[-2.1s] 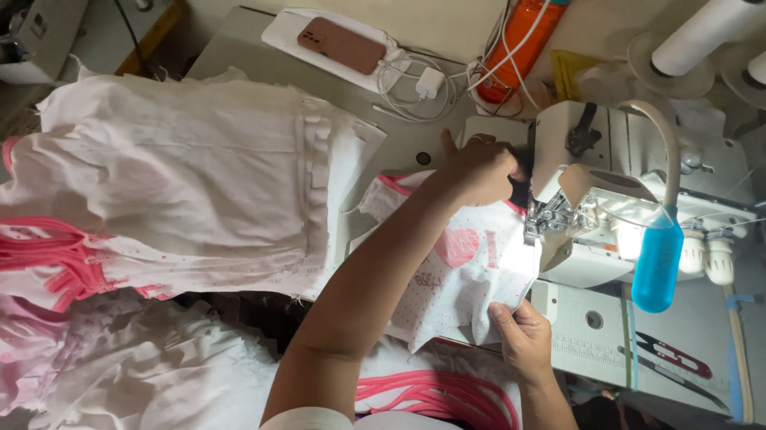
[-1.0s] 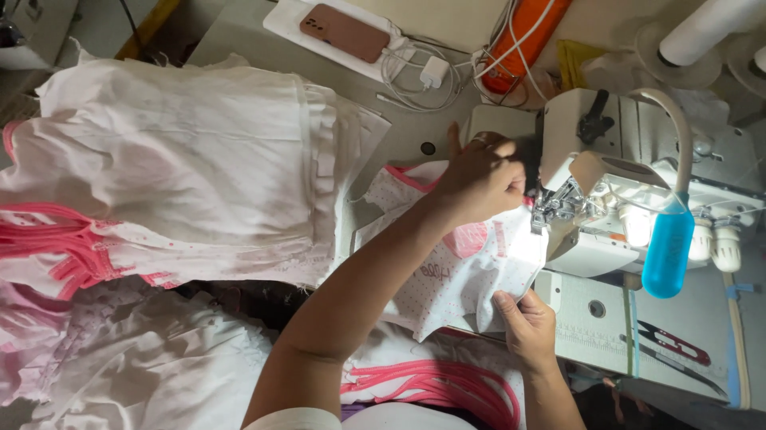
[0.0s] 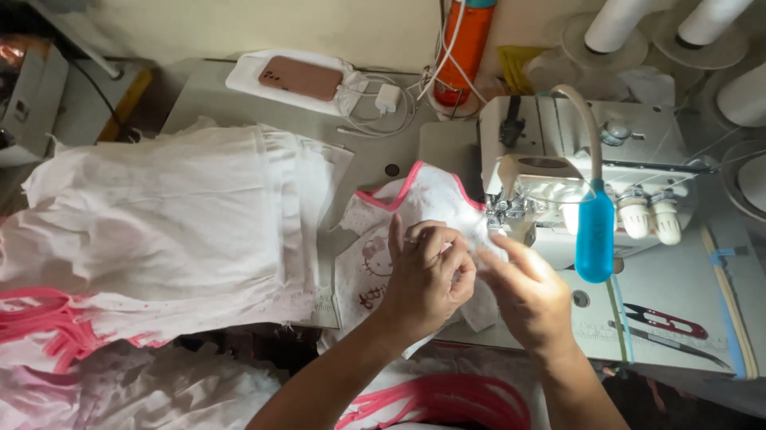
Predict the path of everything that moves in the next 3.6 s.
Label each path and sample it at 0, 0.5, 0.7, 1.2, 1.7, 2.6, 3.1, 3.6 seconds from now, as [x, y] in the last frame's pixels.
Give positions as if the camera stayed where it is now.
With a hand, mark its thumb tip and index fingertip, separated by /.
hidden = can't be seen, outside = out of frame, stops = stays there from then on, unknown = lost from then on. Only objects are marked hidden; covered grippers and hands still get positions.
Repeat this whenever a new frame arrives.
white printed top with pink trim: [407, 233] [407, 233] [433, 253] [432, 257] [441, 258] [429, 202] [471, 305] [304, 301]
left hand: [461, 260]/[459, 265] [463, 292]/[461, 285] [497, 323]/[487, 308] [460, 328]/[456, 326] [510, 389]/[522, 376] [410, 175]/[406, 155] [486, 333]/[484, 308] [181, 299]/[204, 275]
right hand: [486, 270]/[482, 255] [565, 273]/[561, 264] [558, 307]/[503, 281] [484, 317]/[483, 321] [520, 379]/[502, 349] [479, 308]/[483, 264] [550, 300]/[568, 273] [491, 318]/[500, 305]

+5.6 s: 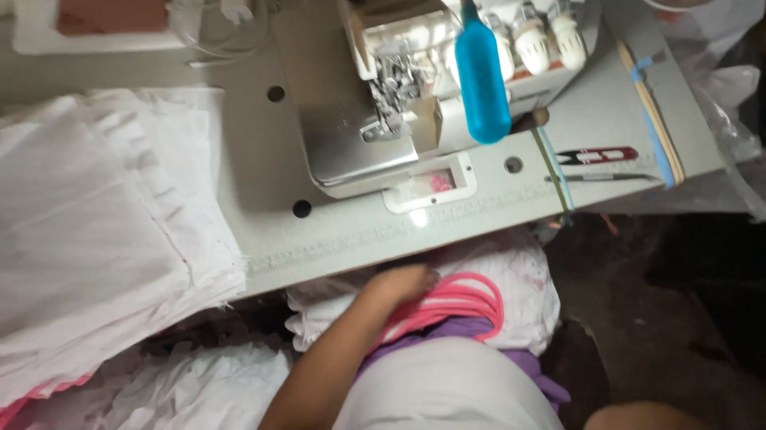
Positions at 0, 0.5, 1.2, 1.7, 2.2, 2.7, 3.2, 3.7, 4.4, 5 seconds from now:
white printed top with pink trim: [449, 293] [433, 283] [319, 306] [324, 243] [326, 258] [354, 244] [338, 255] [328, 259] [319, 263] [332, 269]
left hand: [437, 280]/[428, 285] [385, 291]/[389, 301] [212, 252]/[227, 247] [307, 283]/[323, 263] [303, 280]/[297, 275] [363, 252]/[351, 244] [397, 267]/[397, 256] [394, 279]/[382, 276] [363, 240]/[355, 246] [352, 264]/[354, 271]
right hand: [653, 422]/[657, 414] [485, 309]/[485, 308] [396, 280]/[396, 280] [393, 288]/[386, 246] [393, 258]/[397, 253] [440, 203]/[434, 205] [417, 239]/[418, 234] [400, 257]/[399, 248] [419, 260]/[421, 259] [383, 288]/[383, 286]

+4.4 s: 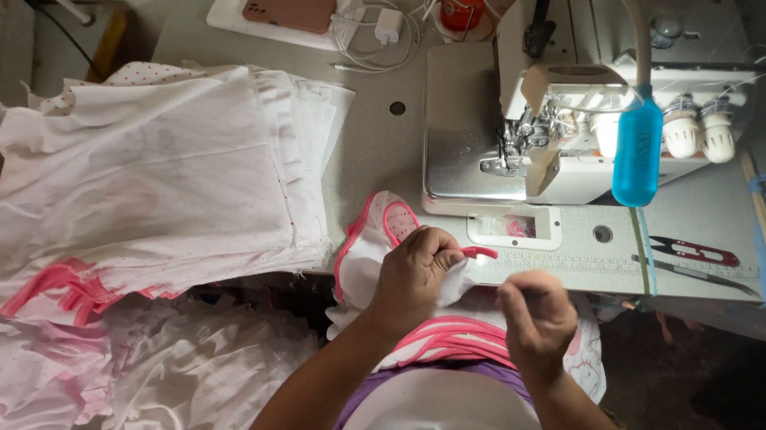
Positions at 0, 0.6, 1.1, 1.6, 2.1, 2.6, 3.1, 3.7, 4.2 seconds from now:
white printed top with pink trim: [395, 263] [405, 272] [404, 277] [433, 328] [364, 215] [393, 216] [404, 203] [403, 205] [423, 206]
left hand: [458, 253]/[449, 256] [446, 271]/[444, 278] [440, 289]/[439, 296] [445, 348]/[453, 356] [503, 165]/[493, 172] [494, 172]/[497, 183] [488, 149]/[491, 142] [472, 116]/[486, 93] [466, 120]/[485, 109]
right hand: [508, 288]/[510, 288] [460, 304]/[459, 302] [476, 306]/[485, 298] [492, 419]/[474, 401] [483, 225]/[474, 209] [499, 234]/[490, 222] [510, 206]/[504, 187] [491, 215]/[509, 185] [493, 218]/[511, 190]

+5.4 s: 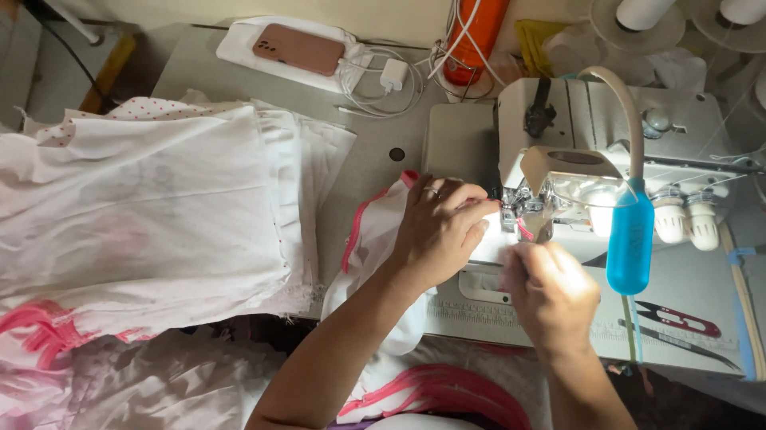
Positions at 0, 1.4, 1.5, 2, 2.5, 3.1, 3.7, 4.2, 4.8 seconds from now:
white printed top with pink trim: [389, 257] [522, 336] [526, 342] [498, 354] [464, 371] [442, 300] [453, 288] [453, 302] [446, 317]
left hand: [483, 223]/[494, 211] [553, 323]/[560, 300] [522, 326]/[536, 306] [462, 381]/[454, 387] [459, 410]/[449, 300] [442, 191]/[451, 139] [475, 282]/[468, 279] [510, 304]/[498, 296] [514, 329]/[495, 319]
right hand: [511, 251]/[513, 254] [567, 319]/[568, 289] [595, 325]/[606, 299] [560, 291]/[569, 278] [506, 390]/[495, 375] [516, 274]/[495, 279] [539, 263]/[523, 261] [502, 310]/[497, 300] [499, 331]/[496, 306]

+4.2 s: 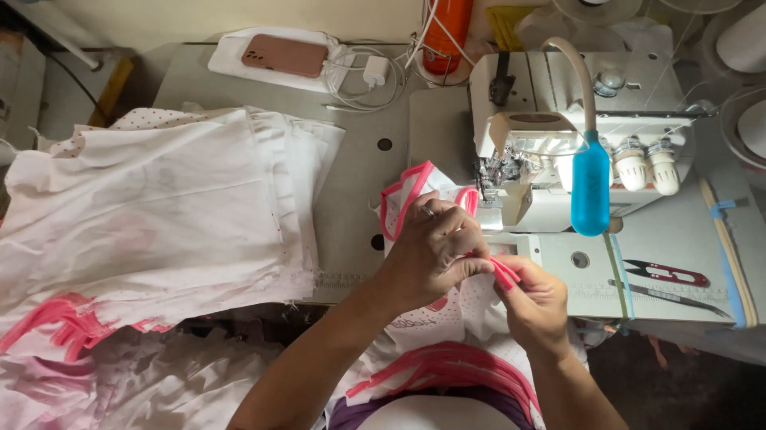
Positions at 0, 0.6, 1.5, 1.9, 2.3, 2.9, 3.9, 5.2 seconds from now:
white printed top with pink trim: [443, 269] [435, 279] [409, 354] [401, 302] [399, 308] [412, 253] [431, 238] [428, 236]
left hand: [493, 262]/[481, 257] [493, 279]/[476, 272] [457, 324]/[452, 314] [475, 328]/[457, 318] [444, 322]/[427, 311] [477, 214]/[463, 209] [500, 192]/[472, 202] [449, 155]/[470, 123]
right hand: [489, 273]/[484, 265] [486, 290]/[482, 268] [461, 323]/[471, 305] [476, 363]/[462, 299] [458, 306]/[453, 303] [478, 309]/[491, 316] [488, 265]/[482, 257] [475, 269]/[469, 253]

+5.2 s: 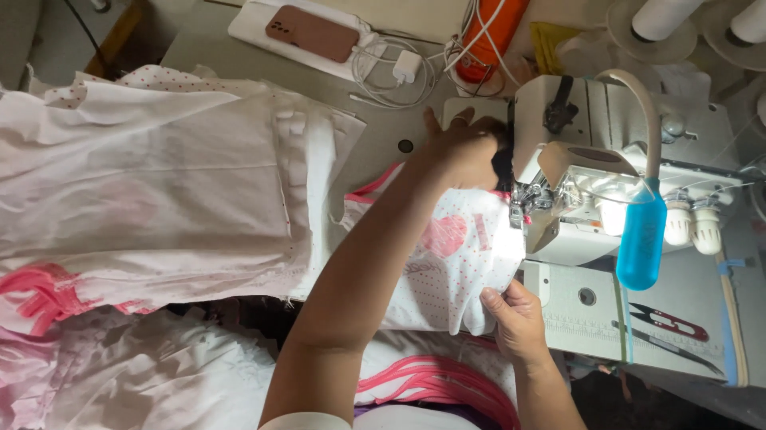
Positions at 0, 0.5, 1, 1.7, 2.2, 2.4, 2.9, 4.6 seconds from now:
white printed top with pink trim: [443, 251] [446, 247] [456, 249] [457, 247] [468, 253] [456, 251] [452, 252] [440, 235]
metal tweezers: [673, 348] [673, 348] [673, 348] [673, 348] [673, 348] [673, 348] [673, 348] [655, 337]
left hand: [481, 172]/[506, 141] [509, 170]/[513, 118] [513, 171]/[507, 106] [516, 161]/[498, 128] [515, 176]/[509, 104] [493, 171]/[485, 182] [501, 182]/[497, 188] [418, 267]/[417, 264]
right hand: [486, 292]/[481, 273] [486, 290]/[482, 269] [489, 291]/[487, 267] [495, 295]/[493, 272] [494, 294]/[493, 271] [492, 294]/[489, 273] [488, 291]/[486, 268] [670, 350]/[669, 337]

